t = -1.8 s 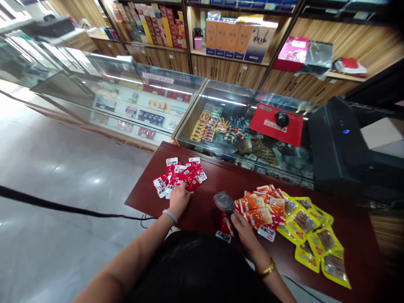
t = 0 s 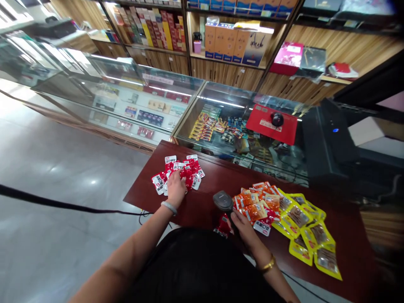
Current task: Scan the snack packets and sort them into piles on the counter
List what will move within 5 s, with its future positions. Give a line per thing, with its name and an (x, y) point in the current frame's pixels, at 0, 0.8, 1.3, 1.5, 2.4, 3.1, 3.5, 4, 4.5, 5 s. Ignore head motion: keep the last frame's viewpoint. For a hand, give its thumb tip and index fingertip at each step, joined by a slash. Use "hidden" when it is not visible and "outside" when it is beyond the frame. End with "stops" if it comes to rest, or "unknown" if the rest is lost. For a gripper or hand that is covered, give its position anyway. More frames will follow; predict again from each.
black handheld barcode scanner: (223, 203) (237, 215) (213, 208) (217, 209) (248, 220) (213, 207) (245, 218) (283, 240) (267, 223) (222, 212)
red and white snack packet: hidden (218, 208) (206, 194) (205, 192) (203, 189) hidden hidden hidden hidden hidden
red and white snack packet: (223, 227) (223, 227) (225, 223) (226, 222) (230, 216) (202, 199) (194, 195) (194, 195) (194, 195) hidden
red and white snack packet: (264, 224) (264, 224) (264, 224) (264, 224) (264, 224) (264, 224) (264, 224) (266, 223) (246, 215) (201, 190)
left hand: (186, 179)/(185, 173) (218, 200)/(218, 199) (208, 188)/(208, 192) (199, 184)/(200, 185) (228, 213)/(228, 203) (201, 197)/(199, 188) (224, 195)/(224, 184) (266, 218)/(266, 209) (246, 204)/(246, 195) (200, 190)/(198, 182)
right hand: (231, 214)/(226, 212) (244, 227)/(238, 224) (222, 218)/(215, 213) (225, 220)/(219, 214) (256, 232)/(248, 231) (221, 218)/(215, 213) (252, 232)/(243, 230) (290, 256)/(281, 262) (277, 239)/(266, 236) (231, 225)/(224, 218)

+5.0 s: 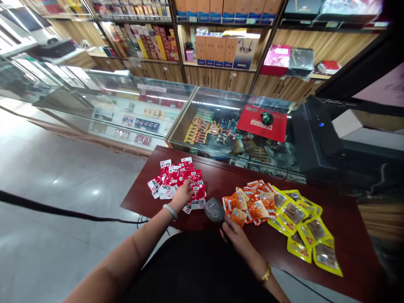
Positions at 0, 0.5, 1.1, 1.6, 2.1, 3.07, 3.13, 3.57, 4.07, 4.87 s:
black handheld barcode scanner: (215, 211) (238, 220) (238, 196) (238, 192) (254, 202) (240, 196) (236, 193) (225, 188) (252, 200) (225, 197)
orange snack packet: hidden (236, 200) (224, 190) (212, 172) (213, 169) (213, 169) (213, 169) (213, 169) (213, 169) hidden
orange snack packet: hidden hidden hidden hidden (240, 196) (226, 184) (224, 184) (218, 182) (217, 172) (217, 172)
orange snack packet: hidden hidden hidden hidden hidden hidden hidden hidden (232, 208) (216, 191)
left hand: (195, 191)/(193, 184) (227, 204)/(226, 194) (219, 195)/(216, 191) (210, 180)/(205, 173) (234, 203)/(232, 198) (219, 185)/(220, 188) (217, 184)/(218, 187) (210, 183)/(212, 185) (228, 203)/(228, 196) (212, 179)/(213, 180)
right hand: (223, 223)/(218, 218) (245, 232)/(238, 229) (244, 206)/(240, 211) (244, 202)/(240, 209) (258, 213)/(254, 219) (245, 206)/(242, 214) (242, 204)/(239, 211) (231, 198)/(227, 203) (256, 210)/(253, 217) (233, 208)/(227, 208)

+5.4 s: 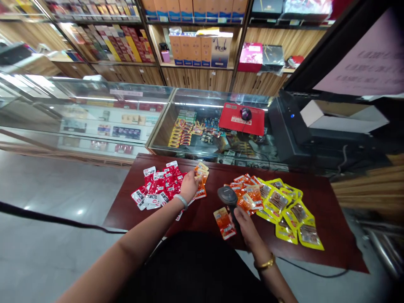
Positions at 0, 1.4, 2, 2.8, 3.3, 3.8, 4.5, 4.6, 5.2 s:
black handheld barcode scanner: (228, 198) (229, 203) (212, 205) (241, 211) (243, 209) (223, 200) (232, 206) (236, 208) (240, 203)
orange snack packet: (224, 223) (206, 191) (198, 187) (192, 185) (192, 185) hidden hidden hidden hidden
orange snack packet: hidden hidden hidden (236, 187) (224, 185) (207, 185) (192, 174) stops
orange snack packet: hidden hidden hidden hidden hidden hidden (232, 189) (232, 189) (224, 190)
left hand: (200, 180)/(198, 176) (207, 189)/(206, 190) (194, 184)/(196, 185) (236, 187)/(232, 183) (217, 175)/(215, 178) (199, 176)/(199, 177) (223, 185)/(223, 176) (230, 189)/(230, 178) (220, 196)/(216, 189)
right hand: (234, 210)/(231, 213) (235, 214)/(232, 218) (220, 215)/(215, 213) (249, 221)/(242, 221) (250, 219)/(244, 222) (230, 209)/(228, 216) (238, 217)/(233, 217) (242, 219)/(237, 219) (246, 215)/(242, 220)

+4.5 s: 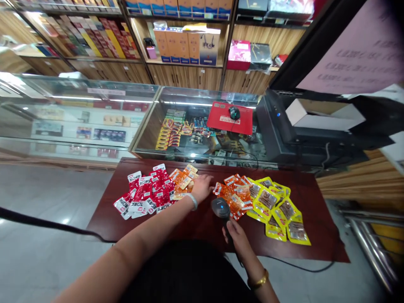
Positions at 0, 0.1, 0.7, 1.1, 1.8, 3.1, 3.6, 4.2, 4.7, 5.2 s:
black handheld barcode scanner: (221, 210) (226, 211) (229, 206) (216, 201) (234, 206) (210, 208) (210, 211) (240, 215) (232, 215) (210, 218)
orange snack packet: (221, 190) (221, 190) (214, 192) (203, 192) (184, 189) hidden hidden hidden hidden hidden
orange snack packet: hidden hidden hidden hidden (222, 202) (206, 190) (187, 185) (184, 186) hidden hidden
orange snack packet: hidden hidden hidden hidden hidden (226, 209) (226, 209) (227, 212) (217, 208) (193, 211)
left hand: (213, 187)/(212, 178) (220, 191)/(220, 180) (210, 199)/(206, 191) (200, 199)/(195, 191) (209, 201)/(207, 188) (198, 186)/(199, 188) (182, 183)/(183, 185) (228, 219)/(220, 203) (217, 215)/(211, 207) (194, 213)/(191, 208)
right hand: (227, 222)/(223, 221) (232, 223)/(226, 222) (235, 218)/(232, 224) (223, 212)/(221, 217) (239, 218)/(236, 225) (217, 219)/(212, 220) (217, 222)/(214, 222) (247, 227)/(242, 231) (241, 228)/(234, 227) (218, 232)/(213, 225)

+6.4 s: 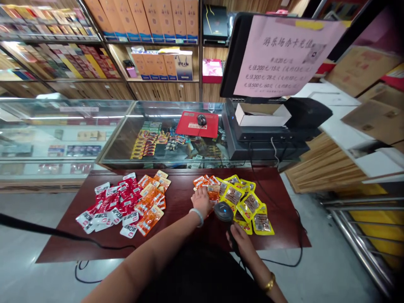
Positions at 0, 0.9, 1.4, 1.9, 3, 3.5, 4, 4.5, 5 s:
black handheld barcode scanner: (224, 214) (184, 212) (201, 212) (214, 216) (187, 216) (210, 208) (202, 211) (181, 213) (197, 212)
orange snack packet: (210, 200) (168, 211) (156, 217) (156, 217) hidden hidden hidden hidden hidden
orange snack packet: hidden hidden hidden (205, 197) (155, 204) (156, 200) hidden hidden hidden
orange snack packet: hidden hidden hidden hidden (194, 187) (199, 183) (191, 191) (169, 196) (158, 193)
left hand: (215, 201)/(206, 189) (164, 218)/(160, 214) (192, 207)/(189, 203) (201, 201)/(199, 201) (152, 212)/(147, 206) (204, 190)/(194, 183) (189, 196)/(185, 186) (167, 200)/(163, 193) (178, 195)/(175, 187)
right hand: (231, 225)/(228, 226) (192, 221)/(190, 218) (206, 223)/(204, 219) (218, 225)/(216, 223) (194, 225)/(193, 227) (215, 217)/(213, 221) (207, 218)/(205, 219) (186, 221)/(186, 221) (202, 221)/(200, 220)

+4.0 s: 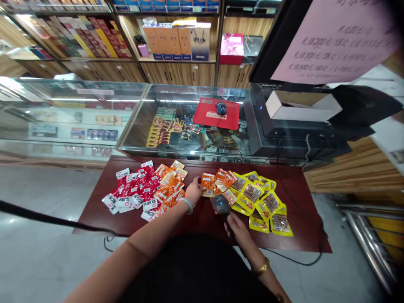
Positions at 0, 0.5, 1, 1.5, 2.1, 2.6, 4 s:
black handheld barcode scanner: (221, 206) (200, 207) (216, 207) (234, 210) (216, 207) (202, 205) (221, 208)
orange snack packet: (208, 184) (185, 187) (175, 183) (175, 183) (175, 183) hidden hidden
orange snack packet: hidden (219, 182) (219, 182) (223, 181) (208, 186) (191, 186) (187, 174)
left hand: (205, 188)/(200, 178) (183, 191)/(180, 183) (195, 187)/(192, 179) (222, 186)/(218, 181) (202, 186)/(200, 189) (186, 188)/(185, 190) (202, 190)/(202, 187)
right hand: (228, 216)/(223, 214) (207, 216)/(204, 214) (222, 218)/(218, 215) (240, 221)/(234, 219) (222, 216)/(219, 217) (209, 216)/(208, 218) (229, 217)/(226, 216)

